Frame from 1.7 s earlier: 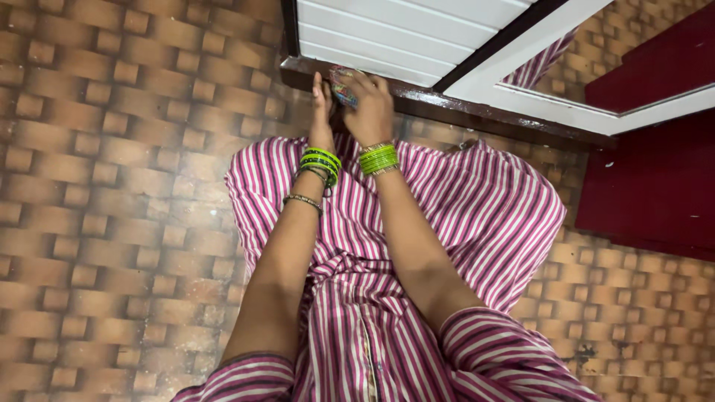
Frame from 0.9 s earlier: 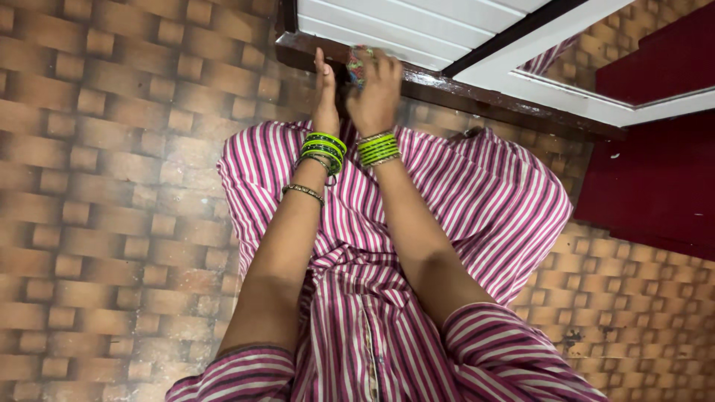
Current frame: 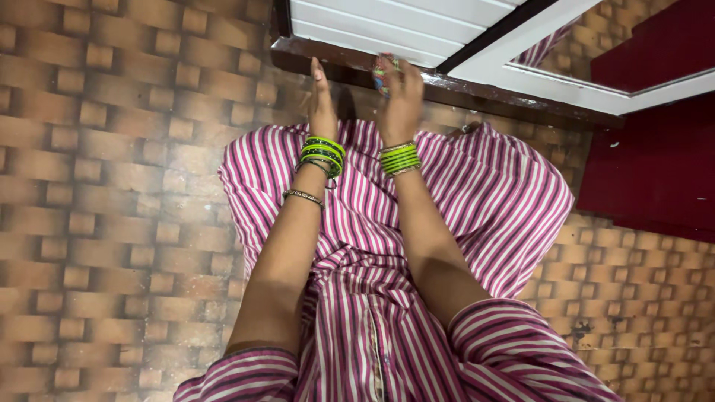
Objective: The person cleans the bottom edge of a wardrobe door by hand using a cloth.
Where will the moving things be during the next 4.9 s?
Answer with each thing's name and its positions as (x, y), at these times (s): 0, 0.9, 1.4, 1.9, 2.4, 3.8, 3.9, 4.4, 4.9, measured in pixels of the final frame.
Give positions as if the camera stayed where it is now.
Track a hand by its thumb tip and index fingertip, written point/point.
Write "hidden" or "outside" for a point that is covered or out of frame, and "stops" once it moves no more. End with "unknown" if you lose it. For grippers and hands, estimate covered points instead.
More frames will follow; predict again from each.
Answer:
multicolored cloth: (382, 75) (419, 88) (313, 62) (423, 86) (340, 68) (319, 63) (338, 74) (403, 83) (316, 63)
left hand: (314, 76)/(311, 58) (303, 80)/(305, 63) (298, 78)/(303, 56) (309, 77)/(305, 60) (311, 76)/(296, 60) (304, 80)/(294, 60) (309, 82)/(296, 63) (316, 77)/(301, 57) (309, 79)/(296, 59)
right hand: (389, 95)/(390, 61) (424, 112)/(420, 77) (323, 80)/(311, 52) (421, 109)/(419, 76) (350, 87)/(344, 55) (327, 81)/(319, 56) (349, 95)/(338, 68) (404, 109)/(407, 73) (326, 82)/(317, 56)

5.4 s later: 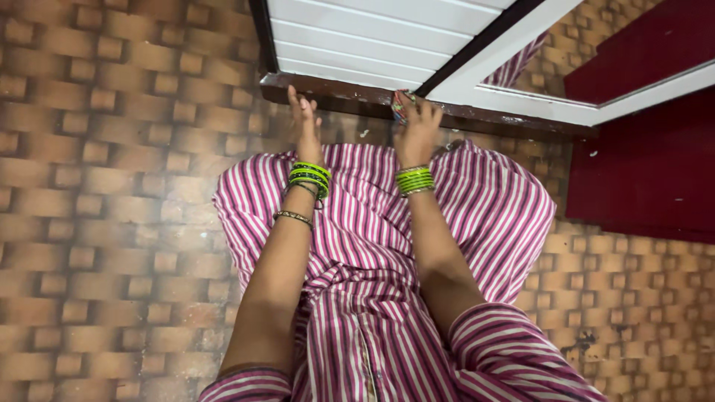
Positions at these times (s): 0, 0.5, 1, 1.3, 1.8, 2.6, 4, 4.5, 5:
multicolored cloth: (402, 105) (295, 82) (384, 105) (359, 104) (286, 85) (373, 105) (296, 92) (366, 106) (332, 95)
left hand: (302, 102)/(289, 88) (293, 102)/(283, 85) (303, 107)/(297, 97) (316, 105)/(304, 101) (281, 103)/(311, 100) (288, 108)/(292, 95) (278, 109)/(294, 93) (286, 109)/(293, 93) (283, 107)/(284, 91)
right hand: (402, 129)/(400, 95) (299, 100)/(295, 77) (387, 126)/(380, 94) (367, 124)/(362, 91) (286, 101)/(287, 77) (375, 125)/(375, 93) (302, 107)/(298, 82) (377, 124)/(367, 93) (337, 113)/(331, 87)

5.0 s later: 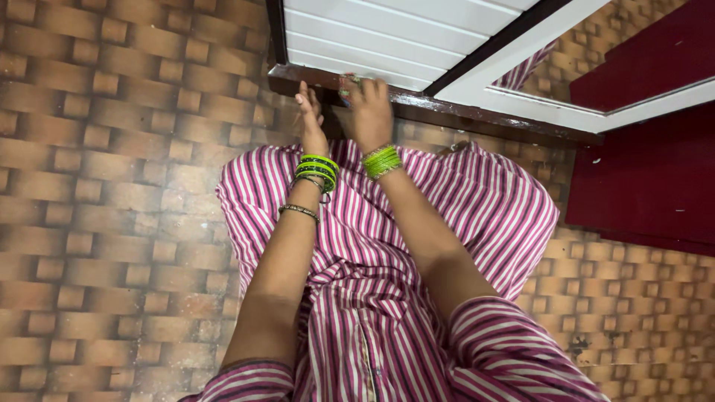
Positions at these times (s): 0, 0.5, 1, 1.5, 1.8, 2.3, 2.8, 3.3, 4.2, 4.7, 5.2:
multicolored cloth: (347, 88) (314, 89) (397, 103) (308, 83) (396, 101) (363, 91) (333, 89) (383, 97) (416, 103) (323, 76) (397, 97)
right hand: (352, 107)/(348, 80) (324, 104)/(316, 81) (399, 120)/(395, 90) (313, 94)/(310, 73) (402, 120)/(395, 91) (369, 109)/(365, 83) (342, 108)/(333, 82) (388, 114)/(385, 85) (416, 120)/(419, 92) (321, 93)/(322, 73) (400, 122)/(397, 89)

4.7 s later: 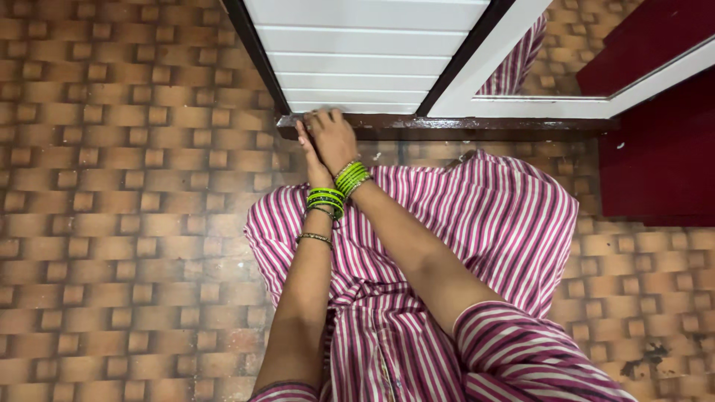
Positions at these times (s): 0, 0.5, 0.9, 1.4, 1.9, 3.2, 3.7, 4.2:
multicolored cloth: (312, 117) (382, 124) (369, 124) (298, 123) (355, 7) (375, 63) (365, 90) (331, 18)
left hand: (299, 140)/(299, 119) (297, 140)/(295, 122) (305, 139)/(295, 121) (302, 138)/(284, 122) (305, 131)/(289, 108) (334, 135)/(317, 107) (330, 136)/(315, 112) (325, 138)/(312, 114)
right hand: (313, 132)/(311, 115) (390, 145)/(380, 117) (380, 134)/(373, 113) (304, 137)/(303, 123) (370, 0)/outside (383, 82)/(368, 69) (369, 106)/(352, 89) (357, 32)/(345, 21)

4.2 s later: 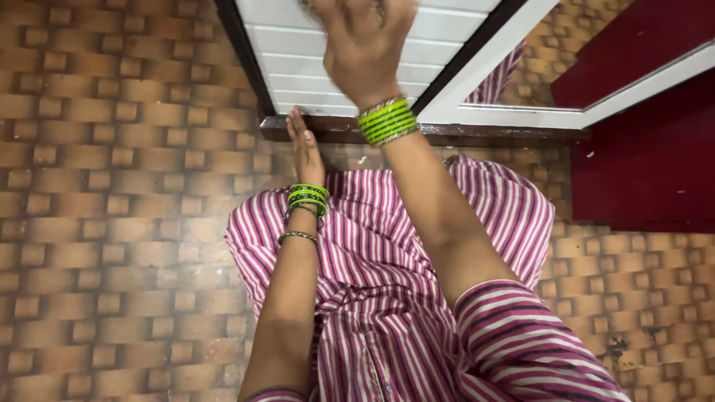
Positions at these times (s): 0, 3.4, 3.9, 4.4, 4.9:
multicolored cloth: (315, 9) hidden (295, 70) (451, 27) (251, 37)
left hand: (308, 133)/(294, 109) (317, 137)/(298, 110) (312, 135)/(293, 113) (290, 65)/(250, 34) (265, 41)/(237, 20)

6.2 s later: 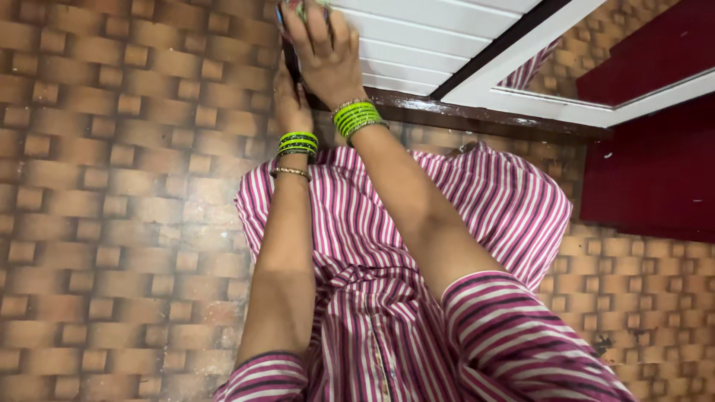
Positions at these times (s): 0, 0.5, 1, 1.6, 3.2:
multicolored cloth: (295, 12) (317, 75) (428, 92) (471, 54) (294, 24)
left hand: (299, 81)/(283, 55) (312, 105)/(284, 68) (319, 103)/(290, 66) (323, 102)/(292, 68) (317, 101)/(286, 62)
right hand: (294, 34)/(295, 12) (328, 100)/(315, 73) (445, 112)/(429, 83) (467, 74)/(484, 49) (316, 40)/(309, 19)

